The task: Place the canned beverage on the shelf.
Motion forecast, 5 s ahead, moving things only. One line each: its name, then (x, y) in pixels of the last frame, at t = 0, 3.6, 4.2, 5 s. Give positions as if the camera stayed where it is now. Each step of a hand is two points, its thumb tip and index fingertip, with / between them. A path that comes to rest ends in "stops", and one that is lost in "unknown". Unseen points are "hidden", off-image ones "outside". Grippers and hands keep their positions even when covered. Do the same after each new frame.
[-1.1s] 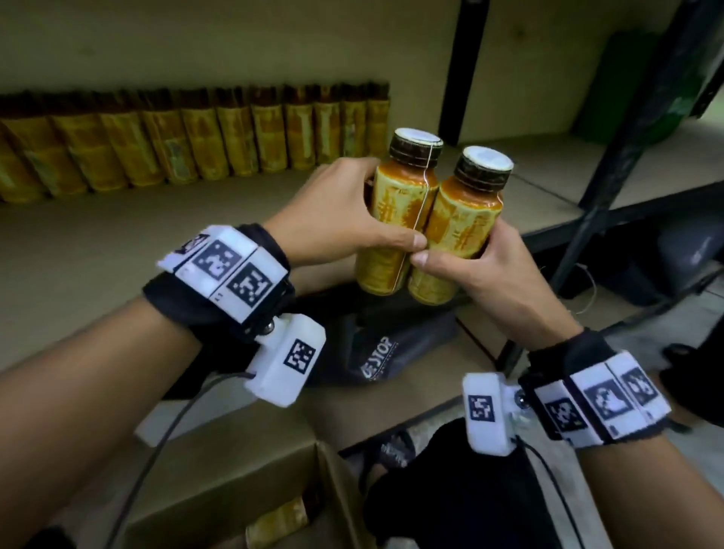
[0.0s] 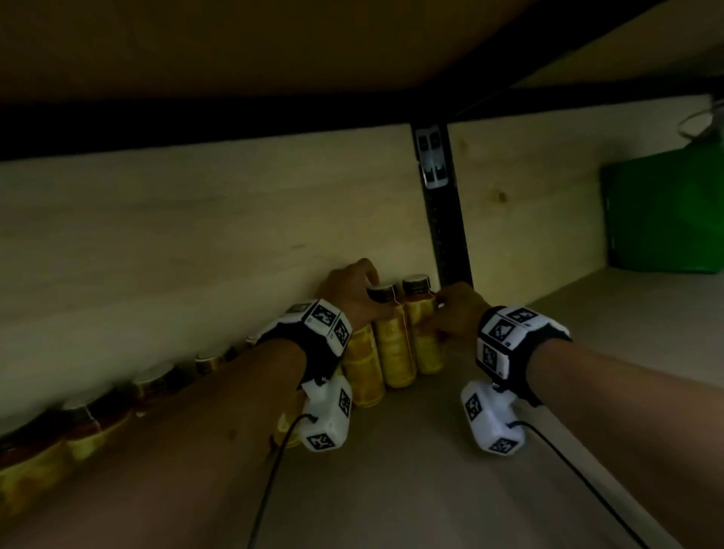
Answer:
gold beverage can: (391, 337) hidden hidden (412, 339)
gold beverage can: (422, 326) hidden hidden (441, 325)

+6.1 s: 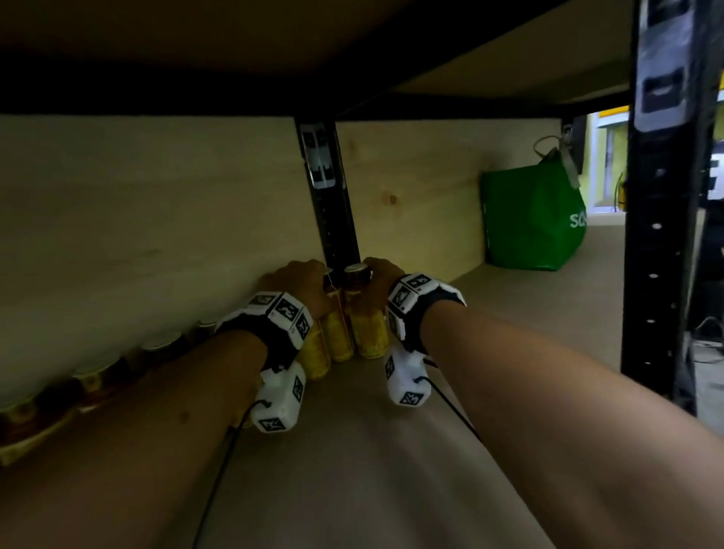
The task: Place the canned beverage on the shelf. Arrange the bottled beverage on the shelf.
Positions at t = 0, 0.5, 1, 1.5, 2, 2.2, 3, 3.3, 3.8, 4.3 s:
left hand: (340, 298)/(320, 289) (262, 333)/(263, 332) unknown
right hand: (357, 298)/(365, 268) (314, 325)/(345, 271) unknown

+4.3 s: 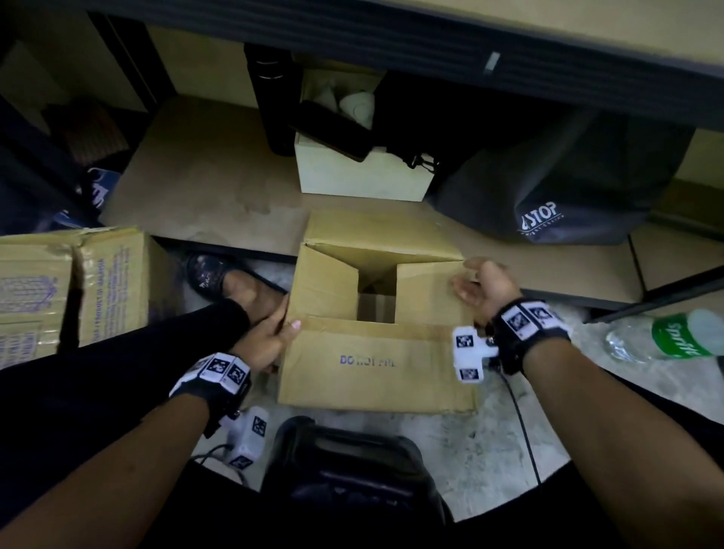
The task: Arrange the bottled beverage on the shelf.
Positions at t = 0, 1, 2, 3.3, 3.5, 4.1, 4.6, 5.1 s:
brown cardboard box: (379, 323) (379, 334) (411, 270) hidden hidden hidden hidden hidden
left hand: (302, 320)/(296, 297) (288, 309)/(276, 331) (347, 250)/(350, 257) unknown
right hand: (473, 268)/(463, 264) (479, 360)/(465, 367) (521, 276)/(511, 286) unknown

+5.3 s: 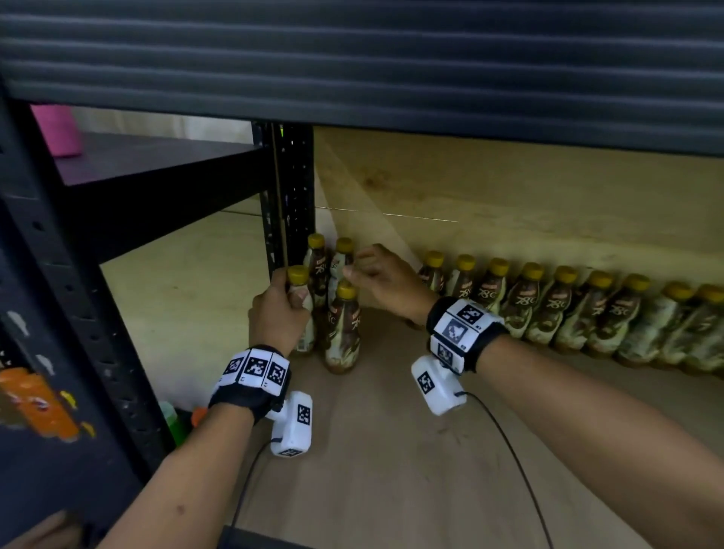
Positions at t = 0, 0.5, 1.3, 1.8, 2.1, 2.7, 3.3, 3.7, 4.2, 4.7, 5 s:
yellow-capped coffee bottle: (342, 271) (340, 272) (368, 281) (368, 282) (368, 283) (377, 279) stops
yellow-capped coffee bottle: (343, 328) (343, 328) (343, 328) (343, 328) (343, 328) (343, 328) (366, 324) (368, 324) (375, 316) stops
yellow-capped coffee bottle: (430, 281) (430, 281) (430, 281) (430, 281) (430, 281) (430, 281) (430, 281) (430, 281) (435, 295) (469, 323) (427, 383)
yellow-capped coffee bottle: (459, 286) (459, 286) (459, 286) (459, 286) (459, 286) (459, 286) (459, 286) (459, 286) (460, 306) (523, 373) (471, 410)
left hand: (297, 301)/(296, 276) (304, 292)/(299, 285) (307, 284)/(305, 283) (306, 285)/(303, 285) (304, 286)/(305, 286) (307, 287)/(306, 284) (312, 289)/(318, 277) (315, 289)/(313, 273) (453, 264)/(451, 243) (490, 307)/(476, 297) (448, 359)/(453, 343)
right hand: (342, 271)/(353, 259) (341, 260)/(342, 223) (343, 246)/(348, 216) (331, 261)/(328, 242) (339, 252)/(339, 227) (378, 271)/(374, 233) (357, 330)/(364, 308) (372, 317)/(380, 288) (464, 323)/(461, 287) (528, 375)/(538, 368) (461, 387)/(453, 371)

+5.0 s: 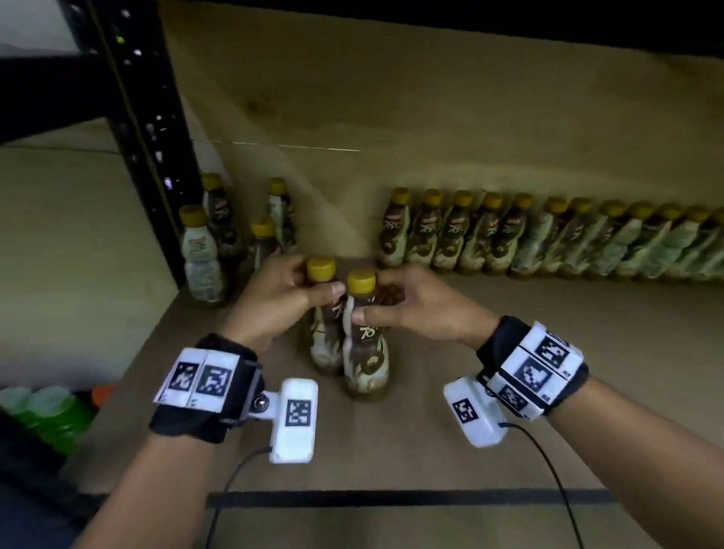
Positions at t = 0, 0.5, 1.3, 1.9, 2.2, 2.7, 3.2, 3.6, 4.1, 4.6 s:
yellow-capped coffee bottle: (326, 316) (158, 319) (158, 321) (153, 322) stops
yellow-capped coffee bottle: (364, 334) (213, 320) (257, 324) (248, 322) (247, 322) (239, 312) stops
yellow-capped coffee bottle: (394, 229) (394, 229) (394, 229) (394, 229) (394, 229) (394, 229) (391, 230) (337, 224) stops
yellow-capped coffee bottle: (423, 230) (423, 230) (423, 230) (423, 230) (423, 230) (423, 230) (419, 235) (418, 235) (405, 228) (405, 229)
left hand: (343, 289)/(346, 272) (176, 279)/(176, 263) (164, 286)/(159, 266) (163, 282)/(137, 266) (159, 250)/(101, 209) (376, 222)/(377, 207) (406, 212)/(395, 210) (345, 206)/(338, 199) stops
right hand: (354, 314)/(349, 300) (197, 307)/(195, 283) (245, 312)/(243, 291) (231, 310)/(236, 289) (243, 297)/(253, 269) (417, 190)/(417, 160) (416, 213)/(420, 203) (408, 218)/(418, 206) (398, 206)/(413, 203) (397, 212)/(411, 209)

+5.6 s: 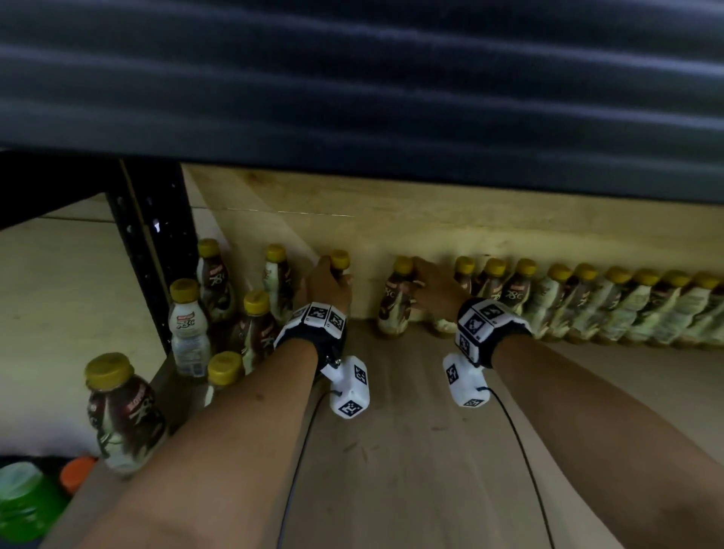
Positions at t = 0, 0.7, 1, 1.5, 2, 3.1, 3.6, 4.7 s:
yellow-capped coffee bottle: (455, 294) (455, 294) (460, 297) (423, 329) (343, 341) (340, 349) hidden (380, 353)
yellow-capped coffee bottle: (486, 289) (486, 289) (491, 303) (480, 319) (390, 344) (400, 350) (405, 346) (405, 346)
yellow-capped coffee bottle: (515, 293) (515, 293) (515, 293) (515, 293) (515, 293) (515, 293) (515, 293) (546, 341)
yellow-capped coffee bottle: (544, 301) (544, 301) (544, 301) (544, 301) (544, 301) (544, 301) (544, 301) (591, 353)
left hand: (343, 270)/(345, 267) (374, 301)/(381, 297) (465, 281)/(444, 264) (436, 302)/(412, 285) (353, 313)/(337, 299) (345, 316)/(322, 296) (439, 241)/(426, 217) (564, 334)/(561, 324)
right hand: (403, 282)/(411, 260) (484, 264)/(474, 250) (491, 283)/(486, 251) (476, 309)/(482, 300) (380, 330)/(377, 311) (389, 334)/(393, 315) (509, 264)/(514, 236) (609, 342)/(606, 316)

